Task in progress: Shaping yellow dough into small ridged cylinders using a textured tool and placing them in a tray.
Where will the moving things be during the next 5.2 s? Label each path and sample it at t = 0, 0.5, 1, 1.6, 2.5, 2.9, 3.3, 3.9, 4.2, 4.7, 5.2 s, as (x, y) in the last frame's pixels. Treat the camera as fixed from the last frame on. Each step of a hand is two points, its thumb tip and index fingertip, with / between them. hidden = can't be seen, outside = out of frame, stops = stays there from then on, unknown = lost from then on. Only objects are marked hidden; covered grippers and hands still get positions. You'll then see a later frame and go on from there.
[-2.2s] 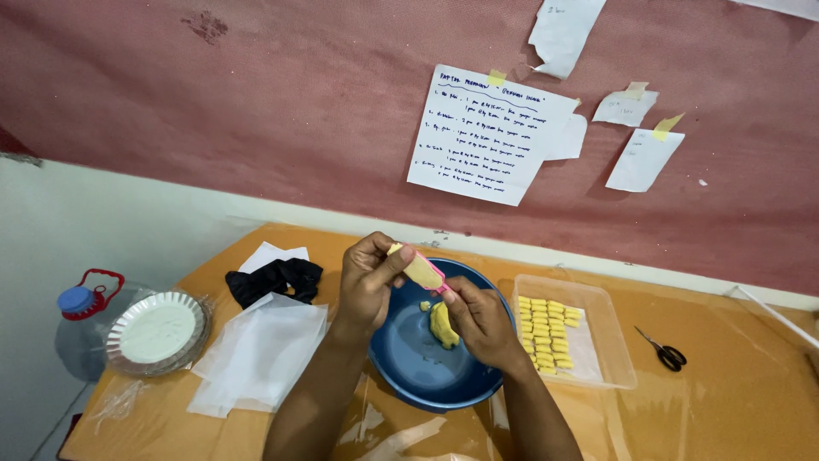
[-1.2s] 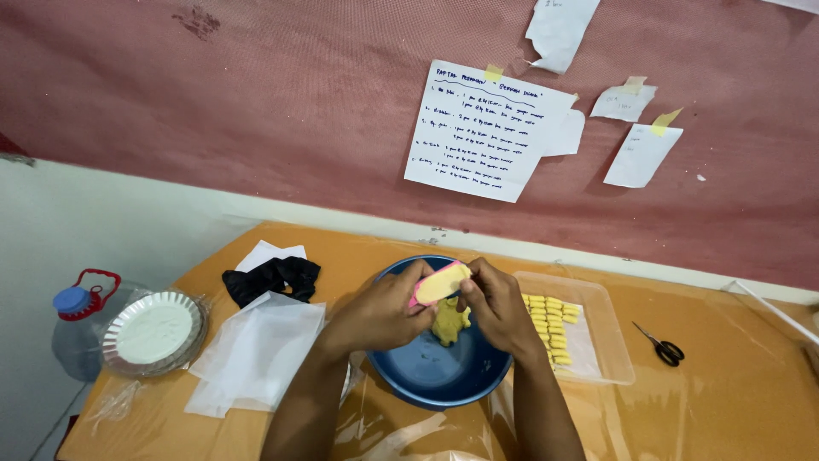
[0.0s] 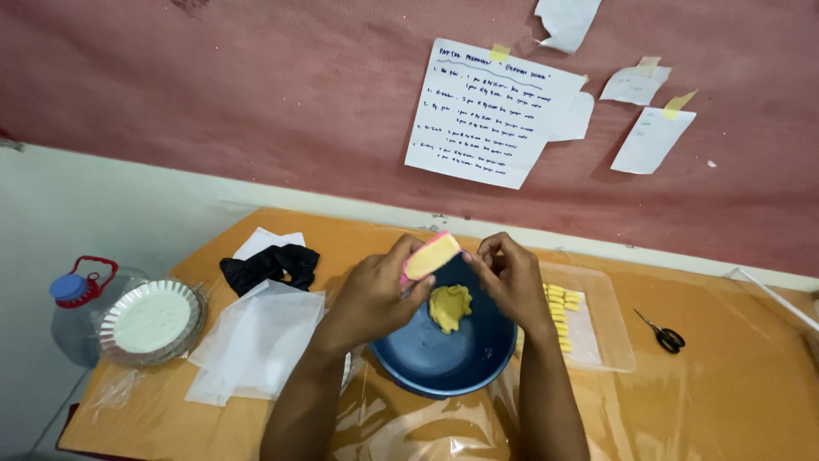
pink ridged paddle: (426, 260) (424, 257) (440, 280) (456, 276) (479, 274) (475, 273) (484, 262) stops
small yellow dough piece: (431, 256) (428, 253) (445, 277) (464, 273) (493, 268) (488, 268) (497, 257) stops
left hand: (429, 285)/(424, 261) (426, 277)/(423, 255) (439, 301)/(439, 276) (436, 299)/(441, 276) (444, 296)/(440, 301) (443, 293)/(433, 300) (458, 287)/(437, 294) (469, 290)/(439, 303) (460, 294)/(450, 301) stops
right hand: (468, 257)/(480, 257) (497, 236)/(482, 244) (469, 271)/(446, 286) (486, 263)/(468, 291) (481, 259)/(475, 290) (470, 258)/(468, 289) (479, 258)/(473, 285) (475, 272)/(468, 289) (478, 270)/(471, 288) (477, 274)/(476, 295) (471, 273)/(468, 296)

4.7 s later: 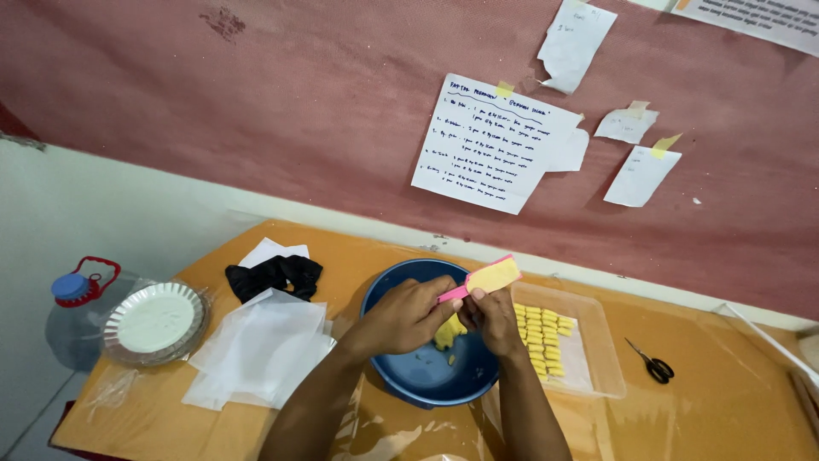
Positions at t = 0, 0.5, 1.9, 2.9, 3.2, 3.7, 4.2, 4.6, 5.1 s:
pink ridged paddle: (482, 280) (483, 281) (461, 282) (461, 270) (461, 270) (463, 275) (455, 273) (458, 282) (457, 280)
small yellow dough piece: (493, 277) (494, 278) (469, 280) (469, 267) (469, 267) (473, 271) (464, 270) (467, 282) (468, 281)
left hand: (453, 301)/(449, 310) (456, 303)/(449, 313) (430, 296)/(439, 297) (429, 294)/(441, 286) (428, 295)/(446, 279) (429, 296)/(447, 276) (419, 294)/(433, 283) (417, 299)/(436, 275) (412, 297)/(433, 273)
right hand: (475, 288)/(473, 309) (469, 287)/(465, 309) (500, 271)/(476, 271) (446, 279)/(487, 237) (441, 285)/(487, 234) (445, 284)/(489, 232) (447, 289)/(496, 228) (437, 288)/(491, 225) (449, 285)/(484, 229)

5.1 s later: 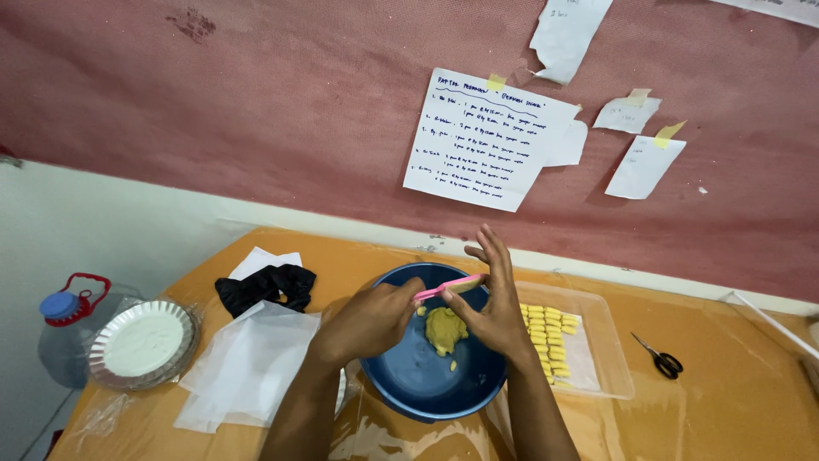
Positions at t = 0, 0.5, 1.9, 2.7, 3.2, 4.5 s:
pink ridged paddle: (452, 286) (449, 285) (440, 279) (439, 282) (437, 275) (435, 268)
small yellow dough piece: (463, 287) (462, 286) (457, 276) (457, 282) (459, 274) (462, 261)
left hand: (406, 305)/(426, 279) (402, 306)/(422, 284) (392, 301)/(411, 278) (391, 297)/(413, 271) (390, 292)/(411, 273) (398, 292)/(405, 289)
right hand: (443, 292)/(478, 231) (436, 294)/(480, 229) (452, 286)/(493, 224) (444, 293)/(478, 233) (453, 284)/(472, 273) (458, 272)/(470, 265)

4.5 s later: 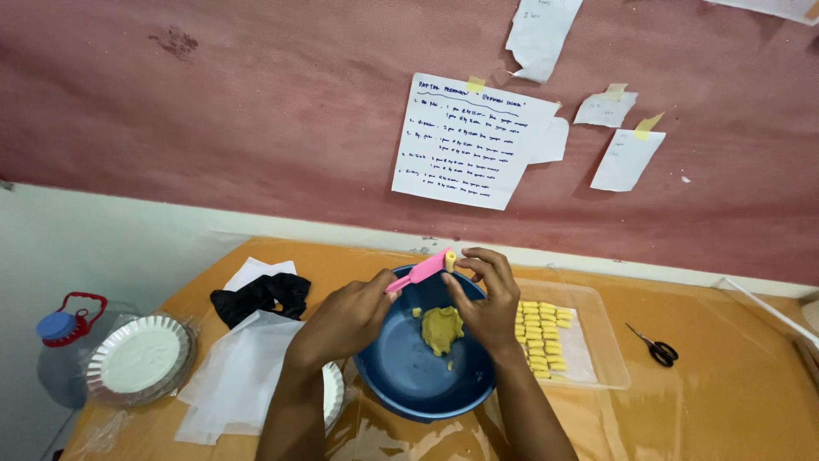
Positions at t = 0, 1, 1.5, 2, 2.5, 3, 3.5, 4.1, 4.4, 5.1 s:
pink ridged paddle: (424, 269) (418, 261) (420, 260) (421, 264) (419, 259) (419, 259) (436, 229) (440, 240) stops
small yellow dough piece: (450, 261) (560, 263) (568, 321) (566, 320) (564, 320) (564, 323) hidden hidden hidden hidden
left hand: (388, 295)/(395, 291) (379, 294)/(387, 296) (379, 290)/(386, 298) (383, 293)/(390, 298) (380, 289)/(387, 291) (378, 289)/(387, 295) (416, 267)/(421, 274) stops
right hand: (447, 272)/(458, 265) (559, 267)/(565, 259) (569, 327)/(568, 321) (567, 330)/(566, 323) (564, 332)/(564, 325) (568, 331)/(565, 320) (509, 294)/(502, 274) (460, 311)/(448, 308) stops

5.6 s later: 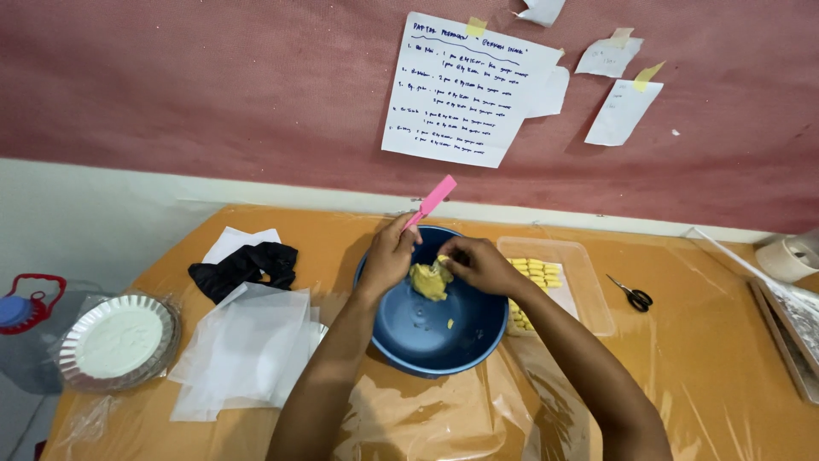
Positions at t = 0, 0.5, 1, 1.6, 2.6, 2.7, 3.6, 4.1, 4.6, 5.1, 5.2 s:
pink ridged paddle: (434, 200) (419, 209) (438, 226) (437, 226) (427, 213) (426, 213) (425, 213) (424, 213) (426, 217) (425, 214) (421, 211)
large yellow dough lump: (430, 280) (442, 294) stops
left hand: (410, 229)/(424, 220) (424, 249)/(424, 249) (440, 277)/(428, 263) (437, 281)/(425, 269) (449, 262)/(427, 255) (450, 263)/(425, 255) (452, 265)/(423, 257) (454, 266)/(420, 256) (450, 265)/(418, 259) (453, 266)/(423, 258) (447, 249)/(422, 252)
right hand: (445, 264)/(440, 253) (444, 266)/(443, 252) (443, 265)/(443, 254) (453, 255)/(456, 245) (456, 251)/(461, 241) (455, 253)/(460, 242) (453, 261)/(451, 253) (449, 272)/(451, 255) (451, 265)/(452, 251) (451, 267)/(451, 255) (456, 259)/(459, 247)

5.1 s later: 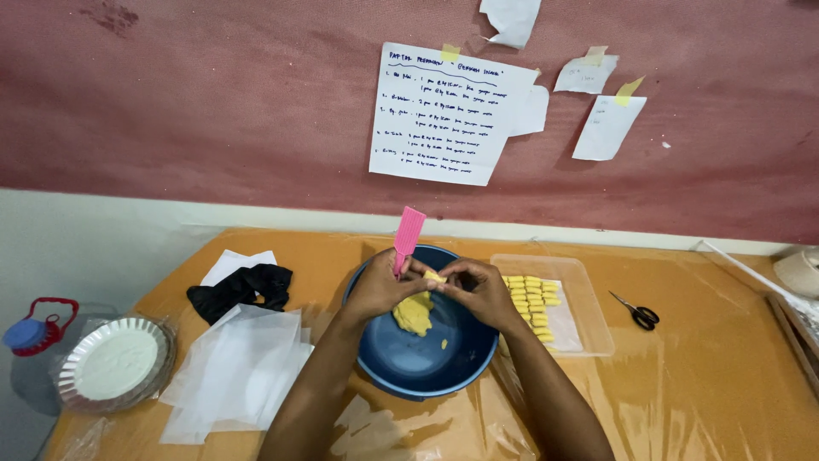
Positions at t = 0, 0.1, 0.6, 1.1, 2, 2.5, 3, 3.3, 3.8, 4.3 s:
pink ridged paddle: (408, 234) (404, 231) (439, 274) (444, 275) (442, 280) (441, 280) (411, 249) (442, 262) (467, 277) (469, 276)
small yellow dough piece: (434, 277) (440, 271) (454, 272) (447, 284) (445, 289) (436, 284) (407, 256) (440, 266) (451, 275) (462, 283)
left hand: (438, 287)/(407, 279) (431, 269)/(406, 272) (422, 291)/(420, 293) (431, 298)/(435, 300) (452, 296)/(440, 299) (441, 295)/(430, 298) (398, 249)/(406, 260) (421, 258)/(431, 269) (444, 276)/(448, 285) (442, 300)/(454, 303)
right hand: (439, 287)/(438, 275) (443, 279)/(446, 266) (462, 277)/(462, 265) (452, 287)/(448, 276) (456, 290)/(453, 285) (476, 281)/(478, 278) (465, 280)/(457, 267) (458, 278)/(445, 290) (461, 274)/(449, 299) (466, 268)/(454, 287)

